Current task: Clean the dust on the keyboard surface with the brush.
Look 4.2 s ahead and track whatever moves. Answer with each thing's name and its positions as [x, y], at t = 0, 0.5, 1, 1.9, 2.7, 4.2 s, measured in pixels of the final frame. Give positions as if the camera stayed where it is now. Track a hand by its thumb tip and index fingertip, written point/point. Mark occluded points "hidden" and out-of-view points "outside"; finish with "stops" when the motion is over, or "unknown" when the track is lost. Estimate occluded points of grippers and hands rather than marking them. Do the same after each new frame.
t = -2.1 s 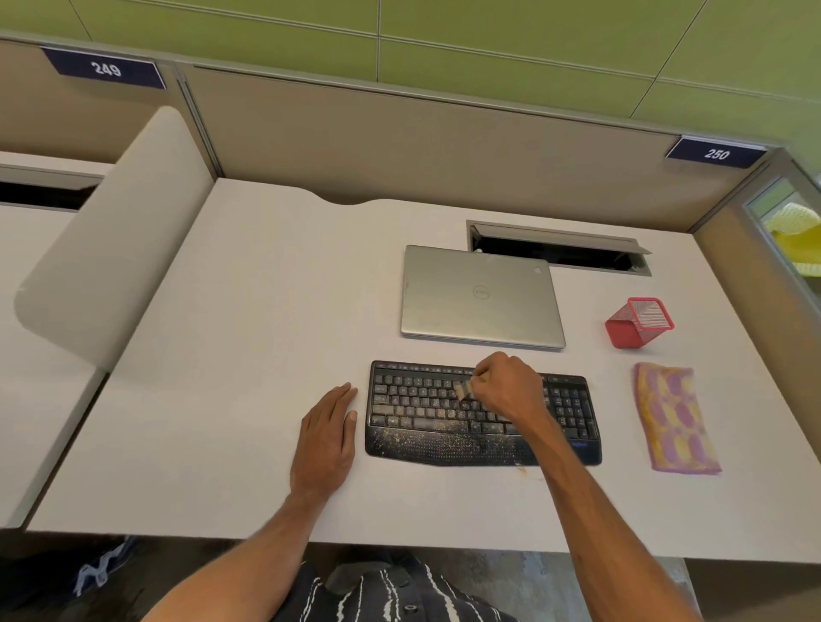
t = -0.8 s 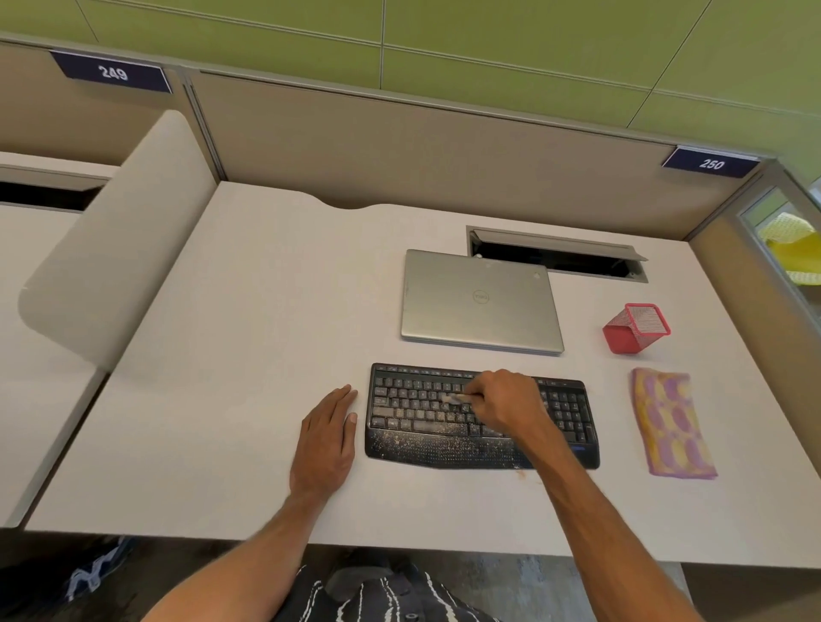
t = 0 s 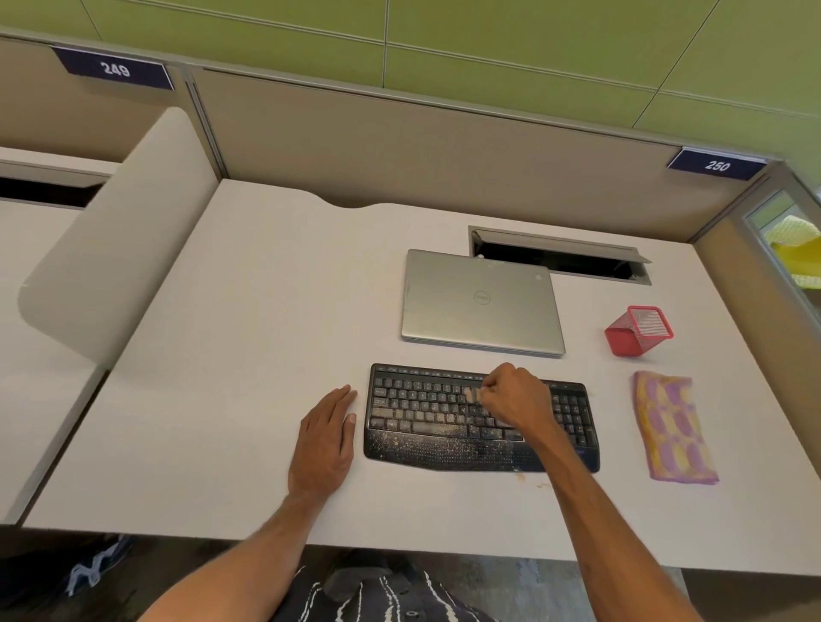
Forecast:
small cleaning brush: [475, 395] [475, 394] [466, 396] [481, 394] [488, 411] [476, 395]
right hand: [488, 394]/[485, 398] [486, 389]/[485, 391] [471, 389]/[468, 385] [492, 391]/[492, 393] [493, 401]/[496, 402] [484, 398]/[481, 400]

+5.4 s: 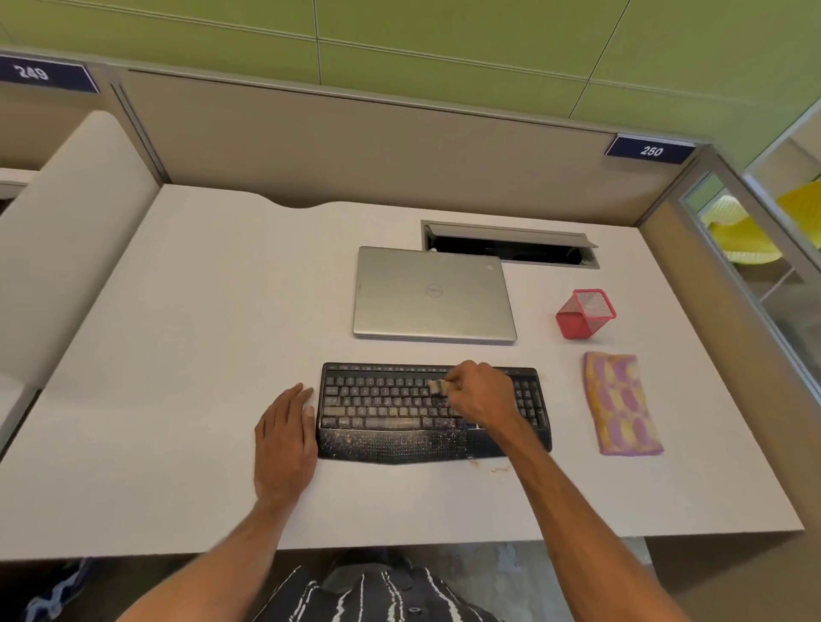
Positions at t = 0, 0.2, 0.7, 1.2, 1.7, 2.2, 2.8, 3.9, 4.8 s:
small cleaning brush: [440, 386] [439, 396] [436, 383] [444, 387] [446, 393] [437, 393] [459, 393] [453, 397] [451, 390]
right hand: [445, 382]/[446, 382] [447, 392]/[444, 390] [443, 381]/[443, 380] [454, 389]/[452, 388] [455, 388]/[455, 389] [445, 390]/[439, 387] [462, 385]/[467, 383] [465, 391]/[463, 392] [456, 383]/[457, 380]

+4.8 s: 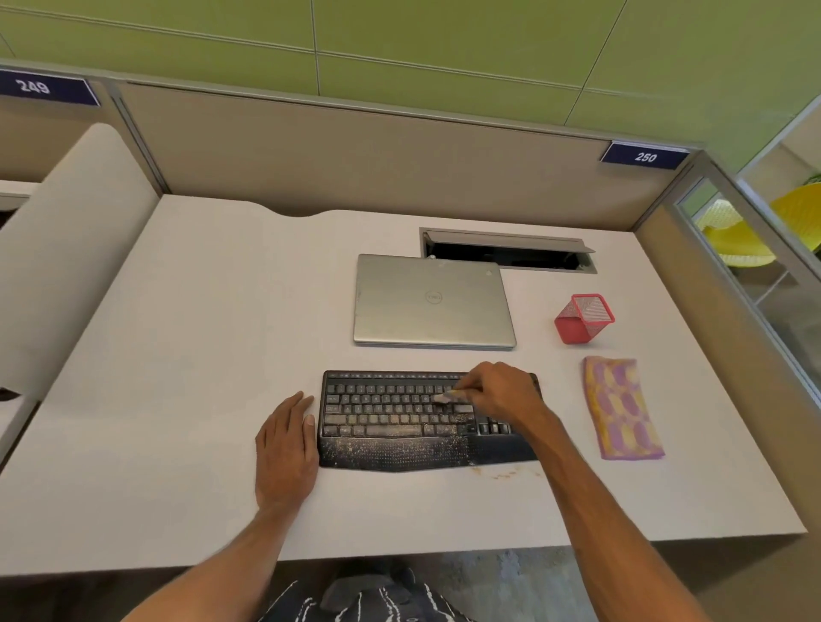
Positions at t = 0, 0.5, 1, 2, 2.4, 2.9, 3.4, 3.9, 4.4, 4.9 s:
small cleaning brush: [452, 396] [465, 386] [466, 398] [462, 398] [484, 393] [491, 405] [483, 400] [468, 413] [480, 408] [458, 402]
right hand: [457, 389]/[457, 386] [477, 385]/[476, 388] [481, 401]/[477, 405] [467, 395]/[467, 392] [493, 390]/[491, 386] [495, 407]/[494, 400] [493, 398]/[488, 397] [475, 409]/[473, 408] [485, 405]/[483, 405] [464, 397]/[460, 395]

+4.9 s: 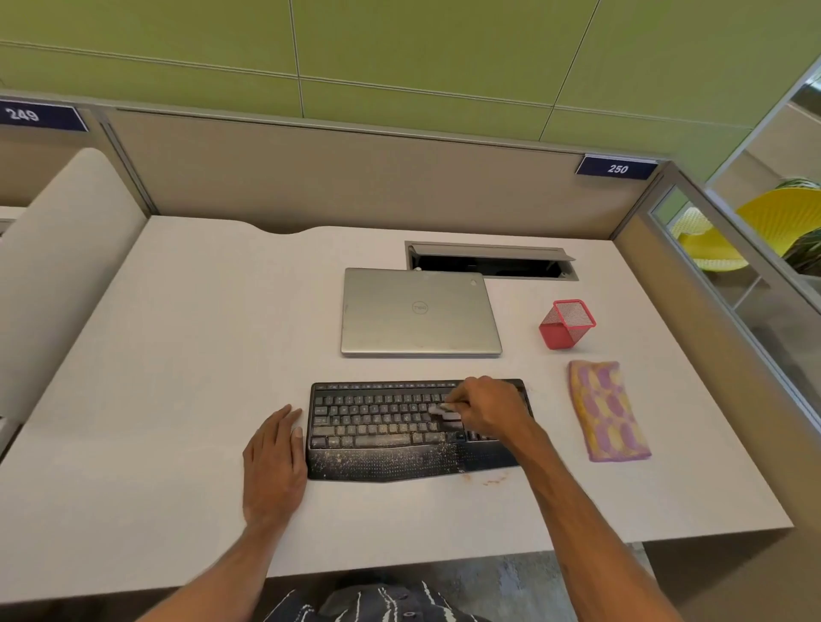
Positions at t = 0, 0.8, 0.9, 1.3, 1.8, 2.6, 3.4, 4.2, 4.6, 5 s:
small cleaning brush: [445, 409] [474, 416] [465, 416] [454, 397] [449, 402] [463, 415] [419, 409] [432, 420] [439, 408] [445, 409]
right hand: [450, 404]/[447, 402] [476, 411]/[475, 408] [467, 411]/[462, 407] [463, 395]/[460, 393] [463, 402]/[457, 407] [464, 413]/[461, 403] [427, 404]/[425, 402] [449, 411]/[444, 419] [449, 403]/[446, 406] [455, 403]/[450, 400]

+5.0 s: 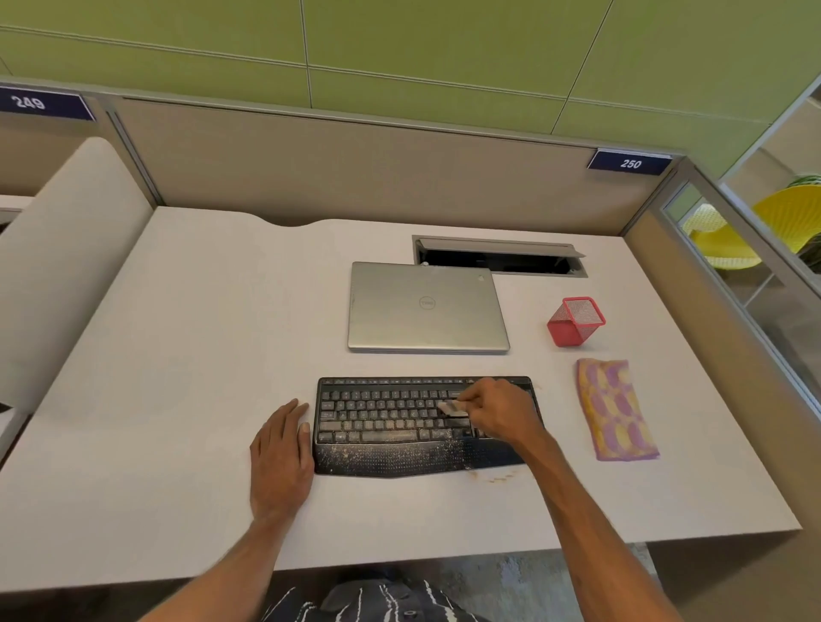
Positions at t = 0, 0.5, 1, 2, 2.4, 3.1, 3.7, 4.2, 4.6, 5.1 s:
small cleaning brush: [453, 407] [441, 408] [420, 410] [435, 408] [452, 413] [430, 414] [426, 417] [426, 401] [427, 407] [425, 413]
right hand: [463, 401]/[458, 398] [448, 401]/[444, 398] [425, 404]/[423, 401] [442, 408]/[441, 410] [452, 408]/[454, 405] [432, 409]/[431, 409] [437, 411]/[435, 416] [436, 402]/[434, 406] [433, 407]/[432, 411] [429, 406]/[426, 405]

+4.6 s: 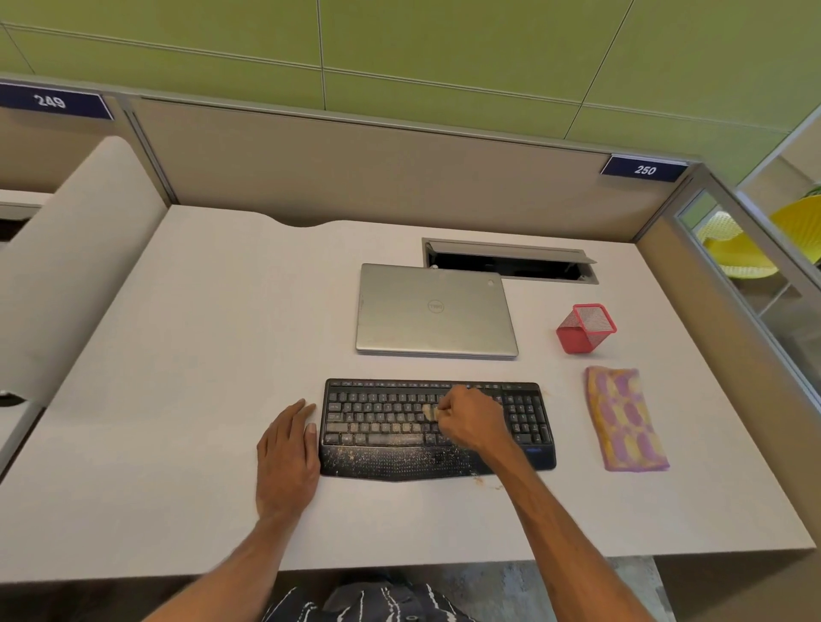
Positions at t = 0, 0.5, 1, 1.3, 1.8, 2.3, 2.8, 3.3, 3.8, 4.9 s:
small cleaning brush: [434, 412] [432, 417] [426, 417] [409, 411] [421, 402] [416, 413] [405, 418] [393, 413] [408, 419] [403, 418]
right hand: [440, 412]/[439, 416] [436, 411]/[433, 409] [435, 412]/[435, 415] [412, 403]/[412, 404] [432, 402]/[430, 410] [425, 414]/[424, 418] [418, 413]/[416, 421] [397, 408]/[400, 414] [418, 416]/[418, 426] [414, 416]/[409, 421]

